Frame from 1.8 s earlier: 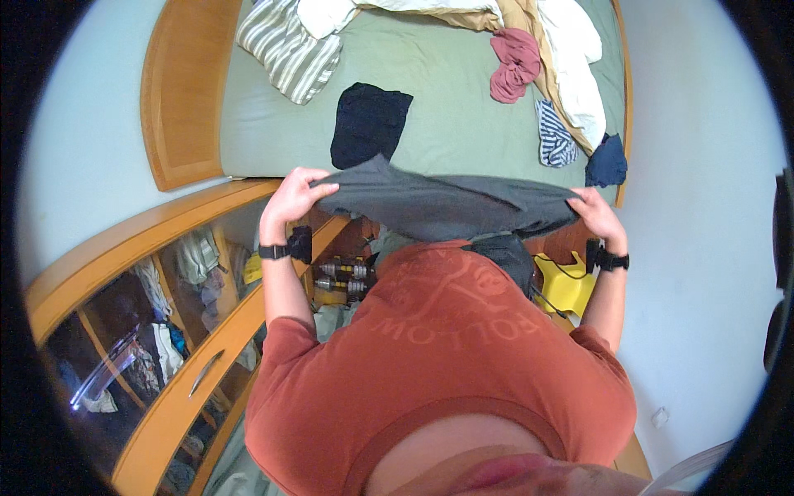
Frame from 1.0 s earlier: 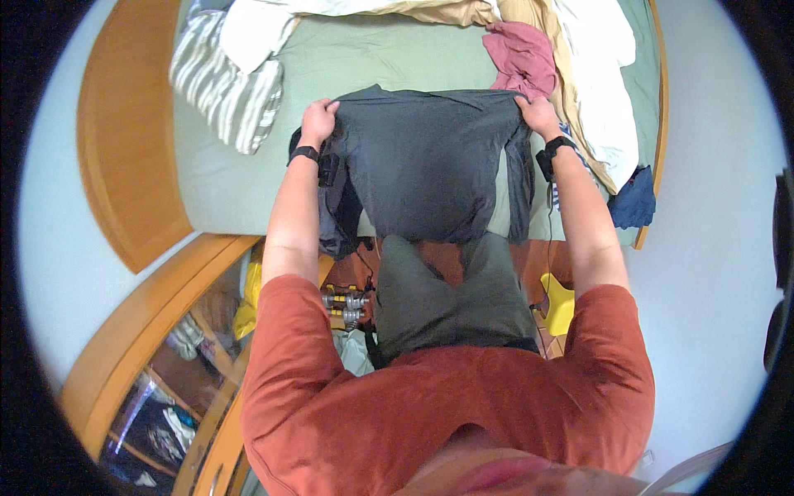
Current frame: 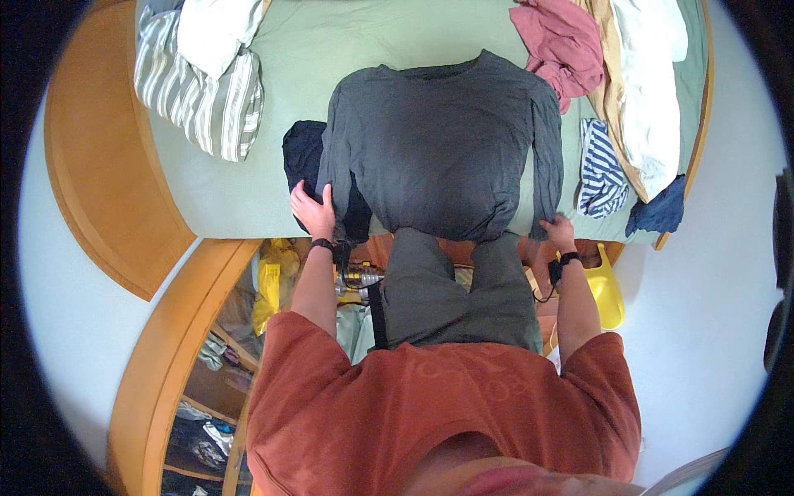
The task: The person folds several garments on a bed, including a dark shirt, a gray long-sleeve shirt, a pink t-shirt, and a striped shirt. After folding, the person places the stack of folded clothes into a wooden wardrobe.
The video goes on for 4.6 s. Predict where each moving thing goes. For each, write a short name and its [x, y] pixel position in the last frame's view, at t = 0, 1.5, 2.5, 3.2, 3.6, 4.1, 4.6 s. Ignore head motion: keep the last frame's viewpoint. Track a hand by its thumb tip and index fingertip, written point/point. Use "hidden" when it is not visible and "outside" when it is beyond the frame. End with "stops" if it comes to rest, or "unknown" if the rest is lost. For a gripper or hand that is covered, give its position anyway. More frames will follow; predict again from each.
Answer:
gray long-sleeve shirt: [437, 149] [433, 200] [454, 182] [435, 235] [435, 222] [433, 228] [420, 229]
left hand: [333, 187]/[305, 181] [203, 225]/[206, 230] [503, 164]/[499, 146] [327, 249]/[333, 234] [338, 266]/[343, 253] [329, 263]/[334, 253] [335, 291]/[338, 280]
right hand: [540, 219]/[549, 223] [686, 225]/[687, 223] [654, 211]/[657, 210] [651, 196]/[666, 189] [657, 218]/[658, 211] [647, 208]/[644, 197] [374, 186]/[366, 163]

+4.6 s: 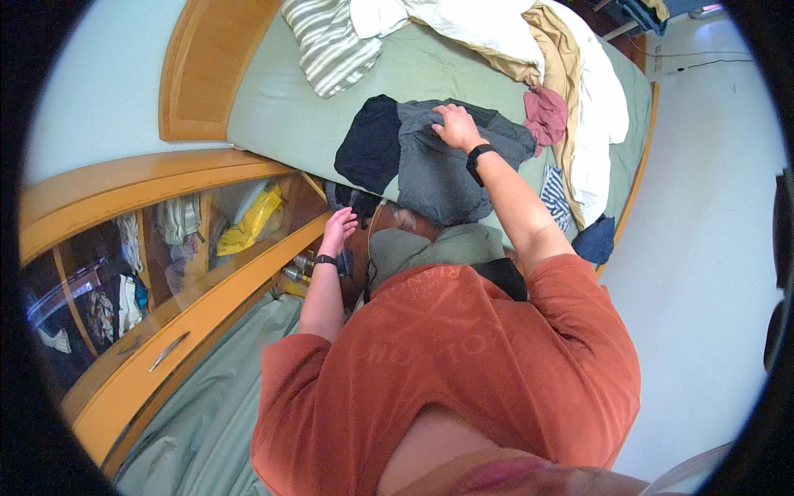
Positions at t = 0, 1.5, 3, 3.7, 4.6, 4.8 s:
gray long-sleeve shirt: [449, 164] [458, 172] [459, 177] [459, 157] stops
left hand: [345, 212]/[350, 207] [411, 225]/[410, 220] [388, 227]/[391, 226] [381, 154]/[384, 153] [410, 129]/[399, 130] [416, 132]/[409, 135]
right hand: [441, 124]/[441, 114] [499, 228]/[493, 229] [519, 254]/[510, 259] [529, 200]/[525, 194] [506, 155]/[521, 161] [508, 154]/[516, 164]

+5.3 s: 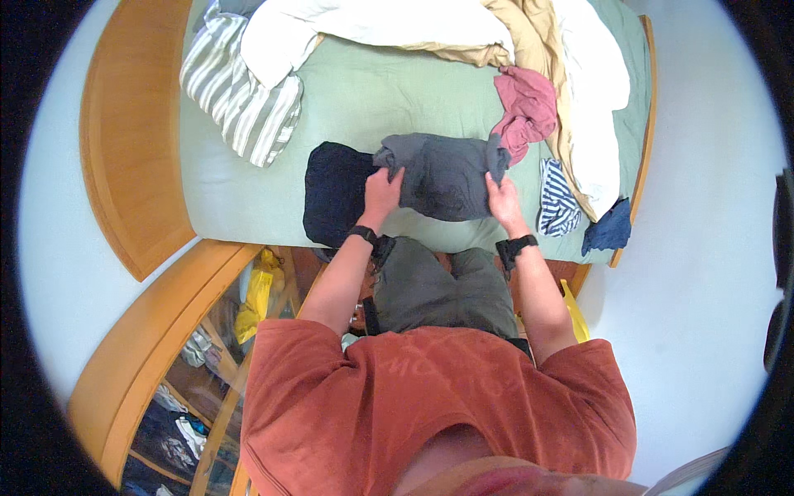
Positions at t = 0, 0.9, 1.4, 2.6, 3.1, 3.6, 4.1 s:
gray long-sleeve shirt: [443, 175] [476, 220] [404, 279] [326, 226] [337, 213] stops
pink t-shirt: [526, 109] [526, 109] [526, 109] [526, 109] [526, 109] [523, 110] [499, 191]
left hand: [404, 171]/[394, 177] [433, 305]/[433, 281] [348, 335]/[376, 281] [315, 273]/[313, 259] [349, 276]/[354, 273] [337, 297]/[341, 291] [369, 276]/[368, 265]
right hand: [487, 175]/[488, 171] [536, 248]/[509, 205] [525, 291]/[447, 281] [354, 198]/[356, 190] [485, 210]/[487, 216] [493, 141]/[502, 143] [539, 175]/[531, 184]

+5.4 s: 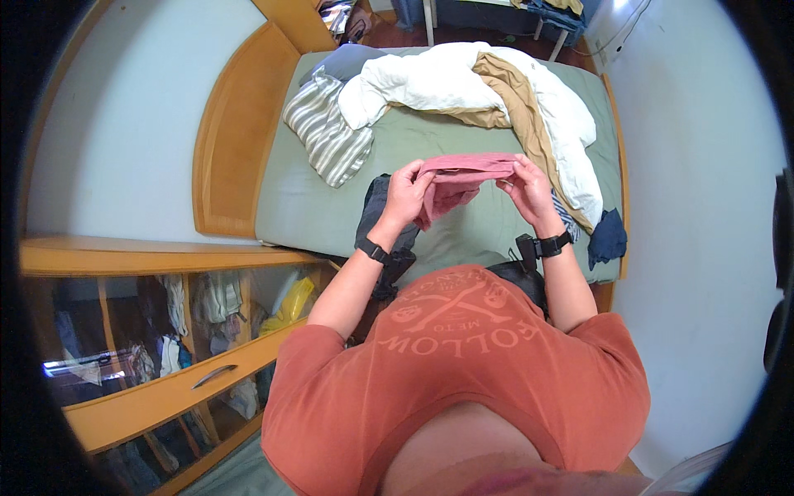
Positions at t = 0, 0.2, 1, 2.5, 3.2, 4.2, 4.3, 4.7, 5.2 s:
pink t-shirt: [459, 181] [465, 177] [498, 169] [429, 202] [453, 195] [426, 208] [430, 208] [452, 200] [473, 206]
left hand: [431, 170]/[434, 175] [426, 166]/[421, 179] [432, 159]/[438, 155] [434, 191]/[435, 165] [421, 190]/[422, 178] [398, 187]/[401, 184] [384, 187]/[388, 182] [385, 177]/[391, 174] [410, 184]/[412, 169]
right hand: [513, 161]/[506, 160] [526, 152]/[518, 151] [593, 132]/[586, 128] [446, 205]/[443, 179] [484, 147]/[469, 157] [479, 185]/[477, 183] [491, 182]/[487, 180] [512, 169]/[508, 175] [531, 196]/[533, 184]

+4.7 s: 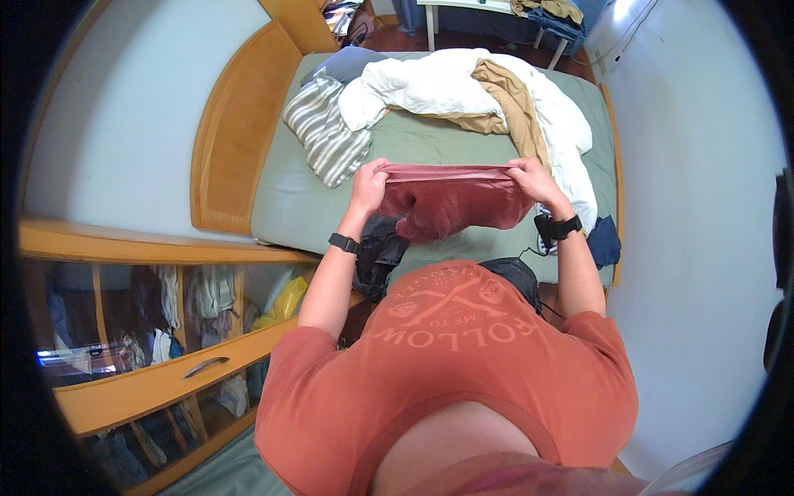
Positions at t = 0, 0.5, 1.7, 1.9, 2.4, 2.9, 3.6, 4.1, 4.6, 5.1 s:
pink t-shirt: [449, 200] [470, 205] [458, 194] [456, 200] [456, 198] [460, 177] [431, 211] [427, 201] [440, 180] [463, 191]
left hand: [384, 176]/[390, 173] [408, 183]/[411, 168] [407, 150]/[416, 148] [413, 168]/[416, 164] [404, 158]/[396, 158] [397, 145]/[391, 149] [427, 188]/[435, 181] [396, 155]/[403, 151] [371, 143]/[373, 143] [405, 183]/[385, 172]
right hand: [509, 171]/[505, 178] [528, 198]/[529, 186] [515, 175]/[511, 173] [507, 189]/[513, 180] [515, 172]/[520, 170] [517, 150]/[519, 151] [451, 193]/[435, 173] [468, 185]/[465, 180] [506, 156]/[500, 159] [536, 155]/[535, 167]

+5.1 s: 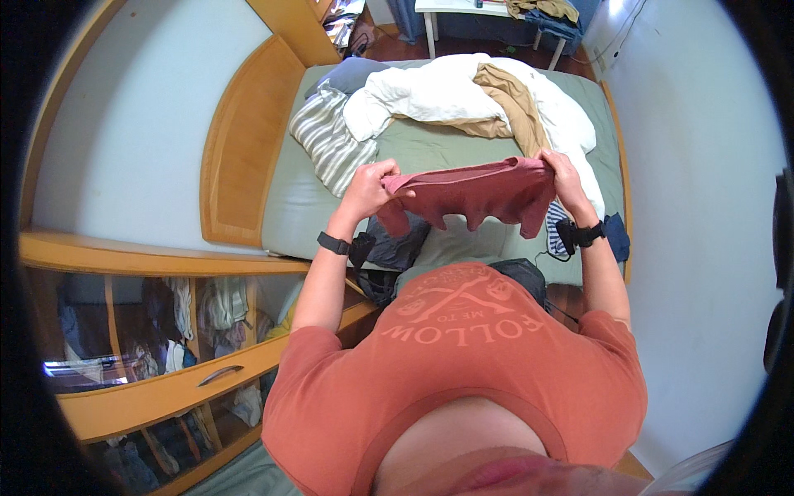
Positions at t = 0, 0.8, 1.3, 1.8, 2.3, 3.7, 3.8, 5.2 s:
pink t-shirt: [469, 196] [469, 208] [465, 200] [458, 167] [468, 209] [472, 222] [472, 221] [474, 210]
left hand: [412, 191]/[392, 181] [408, 196]/[397, 183] [360, 168]/[371, 157] [332, 141]/[341, 129] [356, 212]/[361, 209] [425, 191]/[415, 189] [424, 194]/[415, 192] [452, 203]/[446, 205]
right hand: [540, 157]/[539, 169] [536, 182]/[542, 178] [554, 169]/[548, 164] [577, 143]/[573, 137] [582, 212]/[584, 214] [514, 188]/[523, 195] [514, 191]/[523, 197] [525, 217]/[535, 229]

